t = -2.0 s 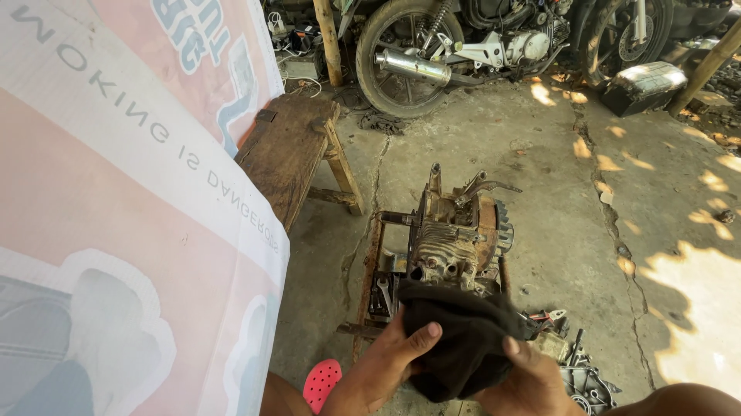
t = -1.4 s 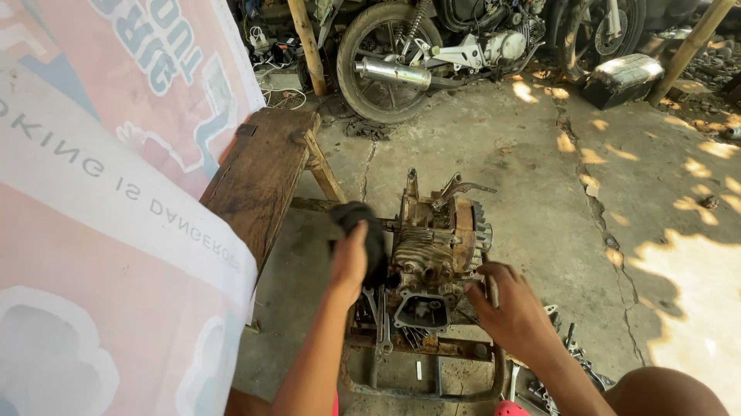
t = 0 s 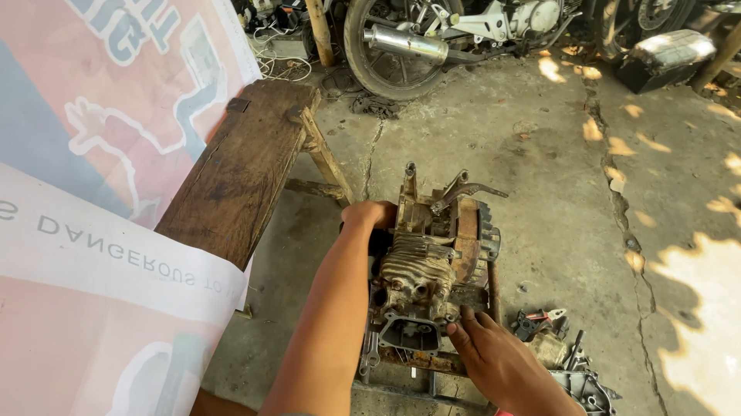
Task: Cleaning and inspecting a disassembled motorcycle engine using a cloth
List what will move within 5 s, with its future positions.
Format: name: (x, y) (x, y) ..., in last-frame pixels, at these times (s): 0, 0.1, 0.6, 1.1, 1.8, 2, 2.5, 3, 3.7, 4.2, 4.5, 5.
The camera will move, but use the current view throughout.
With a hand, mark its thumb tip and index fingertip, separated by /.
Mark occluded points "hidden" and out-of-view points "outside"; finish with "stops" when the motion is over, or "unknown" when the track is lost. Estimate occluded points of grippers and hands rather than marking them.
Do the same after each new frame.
black cloth: (377, 240) (380, 240) (375, 224) (354, 213) (365, 218) (371, 213) (379, 234) (361, 253) (323, 239) (368, 263) (352, 280) (362, 283)
left hand: (373, 216)/(368, 224) (373, 214)/(370, 220) (380, 199)/(367, 218) (364, 215)/(359, 223) (346, 232)/(364, 222) (343, 231)/(358, 208) (366, 224)/(371, 229) (369, 230)/(366, 241) (314, 249)/(314, 240) (372, 273)/(372, 277) (347, 278)/(342, 281) (363, 293)/(358, 277)
right hand: (453, 327)/(464, 316) (455, 331)/(466, 317) (457, 343)/(459, 312) (454, 346)/(457, 315) (455, 345)/(461, 310) (453, 345)/(460, 311) (444, 348)/(467, 312) (448, 351)/(469, 334) (447, 345)/(468, 330) (447, 338)/(467, 345) (444, 343)/(459, 320) (461, 344)/(470, 340)

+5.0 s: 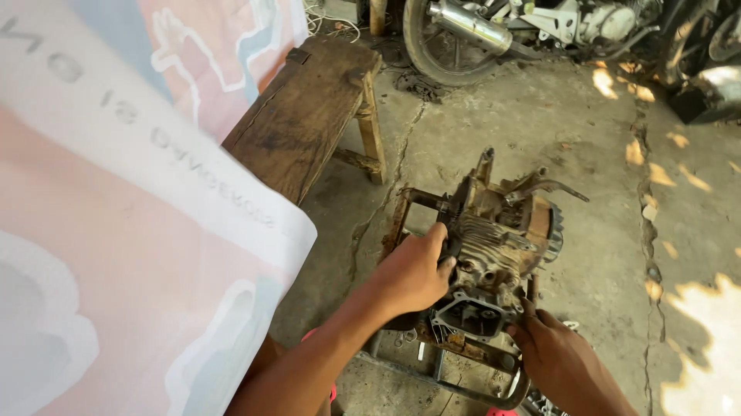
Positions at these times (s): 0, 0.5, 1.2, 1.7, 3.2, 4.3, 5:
black cloth: (446, 257) (377, 277) (425, 312) (287, 190) (348, 287) (438, 271) (449, 280)
left hand: (447, 267)/(441, 251) (411, 270)/(417, 262) (438, 288)/(429, 278) (272, 169)/(257, 155) (449, 272)/(426, 267) (451, 274)/(439, 262) (459, 278)/(443, 283)
right hand: (513, 339)/(520, 337) (513, 332)/(522, 338) (509, 332)/(515, 304) (506, 329)/(520, 310) (511, 330)/(522, 309) (505, 337)/(543, 316) (529, 314)/(528, 332)

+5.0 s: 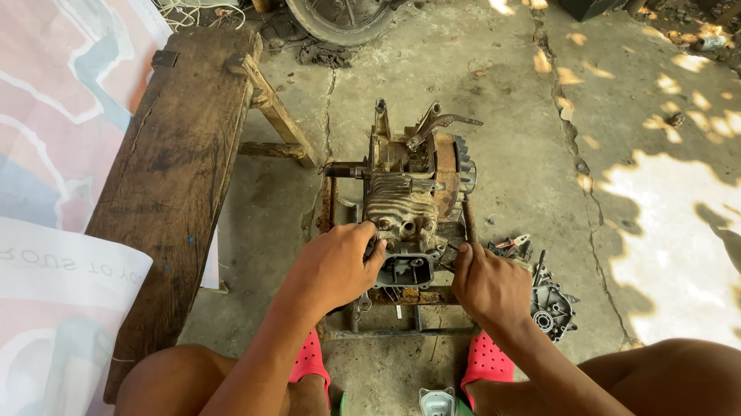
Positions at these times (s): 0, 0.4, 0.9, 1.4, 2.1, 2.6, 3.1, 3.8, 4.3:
black cloth: (372, 246) (369, 249) (371, 302) (479, 266) (466, 268) (479, 269) (401, 367) (424, 332) (387, 292)
left hand: (378, 242)/(370, 250) (375, 245)/(367, 252) (400, 249)/(391, 261) (423, 267)/(418, 213) (418, 248)/(403, 196) (470, 298)/(451, 261) (378, 363)/(381, 353) (371, 310)/(387, 293) (351, 275)/(383, 244)
right hand: (462, 251)/(470, 267) (466, 249)/(469, 272) (498, 236)/(487, 231) (506, 241)/(506, 211) (505, 230)/(489, 253) (505, 230)/(463, 234) (456, 383)/(448, 365) (455, 312)/(431, 300) (390, 308)/(399, 276)

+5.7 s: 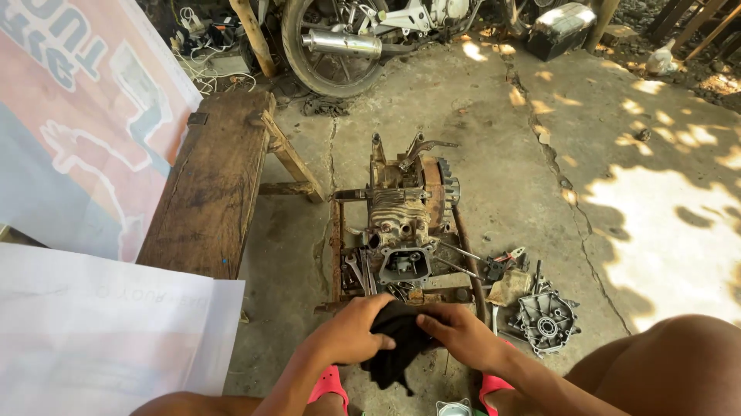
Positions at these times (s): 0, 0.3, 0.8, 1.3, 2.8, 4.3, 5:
black cloth: (396, 341) (343, 298) (348, 305) (458, 286) (438, 231) stops
crankcase cover with bearing: (545, 321) (545, 321) (545, 321) (545, 321) (545, 321) (545, 321) (539, 300)
small dark bolts: hidden hidden hidden (402, 306) (475, 312) (510, 296) (520, 300)
left hand: (382, 347)/(396, 313) (344, 289)/(330, 265) (353, 282)/(334, 267) (413, 319)/(409, 303) (483, 319)/(485, 314) (522, 296)/(520, 295) (532, 303)/(532, 302)
right hand: (422, 322)/(412, 322) (440, 317)/(428, 320) (433, 315)/(424, 308) (459, 281)/(458, 269) (525, 268)/(518, 264) (557, 332)/(559, 343) (546, 317)/(543, 321)

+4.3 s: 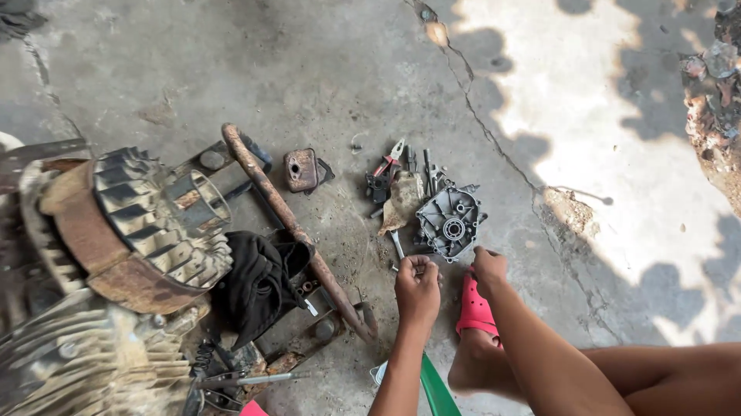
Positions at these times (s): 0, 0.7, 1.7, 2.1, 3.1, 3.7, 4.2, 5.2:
crankcase cover with bearing: (450, 223) (454, 215) (377, 247) (379, 251) (390, 246) stops
silver valve cover: (380, 373) (380, 373) (380, 373) (380, 373) (380, 373) (401, 373) (407, 366) outside
small dark bolts: (419, 270) (432, 274) (414, 303) (425, 304) (408, 399) hidden hidden hidden
left hand: (433, 266)/(430, 262) (445, 272)/(446, 269) (426, 302)/(425, 296) (439, 305)/(441, 299) (412, 415)/(415, 405) (386, 387)/(387, 390) (401, 368)/(396, 366) outside
right hand: (479, 248)/(484, 253) (466, 232)/(463, 236) (399, 265)/(404, 263) (409, 247)/(410, 255) (419, 409)/(426, 399) (395, 342)/(405, 343) (407, 353)/(406, 344) outside

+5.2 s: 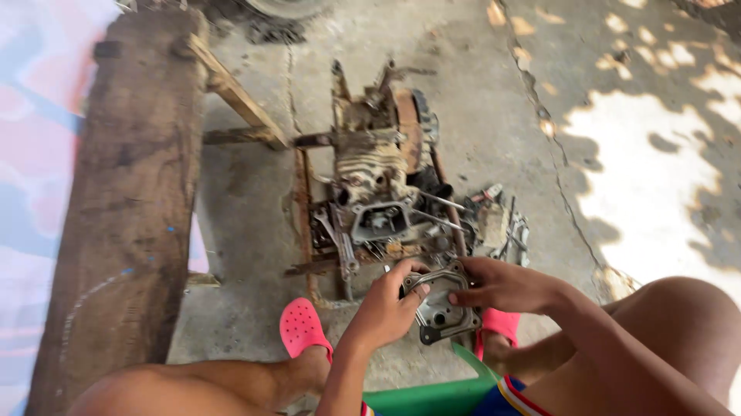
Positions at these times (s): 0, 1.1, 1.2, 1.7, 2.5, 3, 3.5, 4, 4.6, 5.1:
silver valve cover: (441, 304) (393, 311) (389, 303) (383, 283) (386, 274) (382, 277) (383, 275) stops
left hand: (421, 291)/(424, 270) (361, 313)/(373, 313) (364, 315)/(369, 311) (381, 310)/(353, 285) (375, 303)/(353, 282) (371, 305)/(350, 281) (370, 306)/(348, 278) (370, 298)/(349, 272) (367, 310)/(349, 275) (366, 305)/(348, 273)
right hand: (453, 299)/(455, 296) (413, 356)/(406, 301) (406, 336)/(409, 296) (402, 315)/(414, 263) (403, 306)/(416, 261) (403, 304)/(413, 262) (404, 305)/(414, 261) (400, 297)/(411, 253) (403, 302)/(419, 254) (433, 297)/(429, 288)

